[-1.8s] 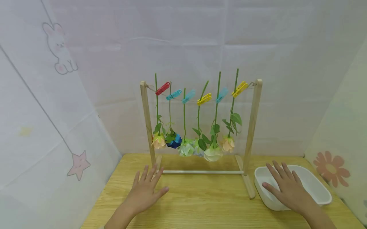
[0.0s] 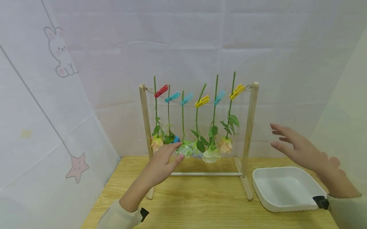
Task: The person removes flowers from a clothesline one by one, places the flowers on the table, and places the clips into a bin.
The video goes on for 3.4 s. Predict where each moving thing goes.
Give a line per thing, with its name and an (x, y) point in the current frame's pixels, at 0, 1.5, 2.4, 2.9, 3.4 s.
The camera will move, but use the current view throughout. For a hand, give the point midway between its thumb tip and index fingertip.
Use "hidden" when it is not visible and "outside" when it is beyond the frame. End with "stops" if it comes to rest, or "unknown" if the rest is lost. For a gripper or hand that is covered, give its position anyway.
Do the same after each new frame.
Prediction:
left hand: (180, 149) (210, 119) (225, 108) (227, 106) (229, 105)
right hand: (266, 134) (257, 88) (239, 84) (236, 87) (234, 88)

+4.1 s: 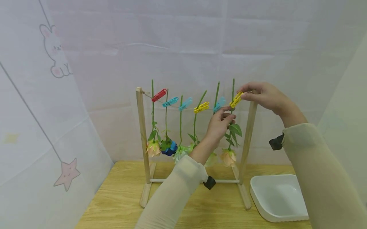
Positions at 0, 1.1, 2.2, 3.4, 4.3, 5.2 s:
peach rose: (231, 135) (232, 141) (229, 151) (220, 163) (216, 176) (210, 186)
yellow clothespin: (236, 99) (245, 90) (268, 101) (270, 126) (273, 144) (275, 158)
left hand: (230, 112) (232, 116) (230, 124) (225, 139) (224, 155) (223, 169)
right hand: (234, 95) (244, 87) (268, 100) (271, 129) (274, 144) (275, 158)

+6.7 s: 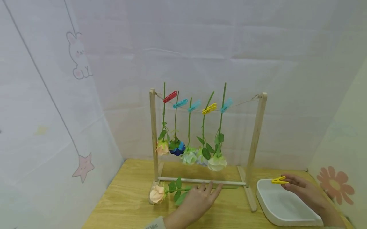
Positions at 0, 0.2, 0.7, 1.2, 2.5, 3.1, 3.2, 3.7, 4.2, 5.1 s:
peach rose: (179, 191) (180, 187) (181, 183) (180, 184) (183, 185) (184, 185) (184, 186) (182, 186) (181, 186) (186, 188)
yellow clothespin: (280, 181) (278, 181) (275, 183) (273, 185) (270, 188) (268, 189) (268, 190) (268, 191) stops
left hand: (212, 190) (212, 191) (213, 194) (212, 194) (211, 195) (212, 198) stops
right hand: (278, 181) (278, 181) (275, 183) (272, 185) (270, 188) (268, 189) (268, 189) (266, 191) (267, 193) (268, 182)

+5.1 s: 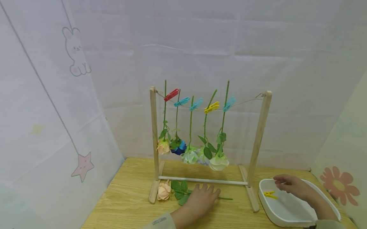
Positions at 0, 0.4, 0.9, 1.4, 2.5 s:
left hand: (212, 198) (209, 193) (206, 179) (206, 152) (216, 123)
right hand: (271, 182) (267, 173) (266, 161) (261, 140) (238, 99)

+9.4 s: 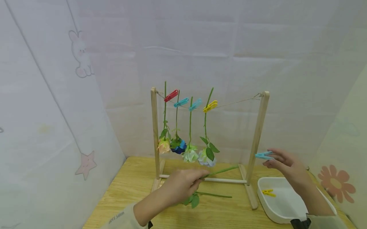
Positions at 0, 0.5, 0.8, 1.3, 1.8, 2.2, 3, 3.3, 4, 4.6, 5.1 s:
cream white rose: (186, 184) (185, 189) (182, 192) (181, 196) (179, 201) (181, 204) (180, 205) stops
light blue clothespin: (264, 156) (272, 162) (275, 166) (279, 170) (283, 171) (287, 173) (288, 177) (288, 177) (288, 182) (287, 185) (284, 187)
left hand: (202, 177) (204, 185) (204, 190) (205, 195) (213, 202) (219, 210) (218, 211) (218, 208) (220, 218) (217, 219) (210, 208)
right hand: (264, 156) (272, 163) (275, 166) (280, 170) (284, 172) (286, 174) (288, 177) (288, 178) (289, 183) (287, 184) (284, 187)

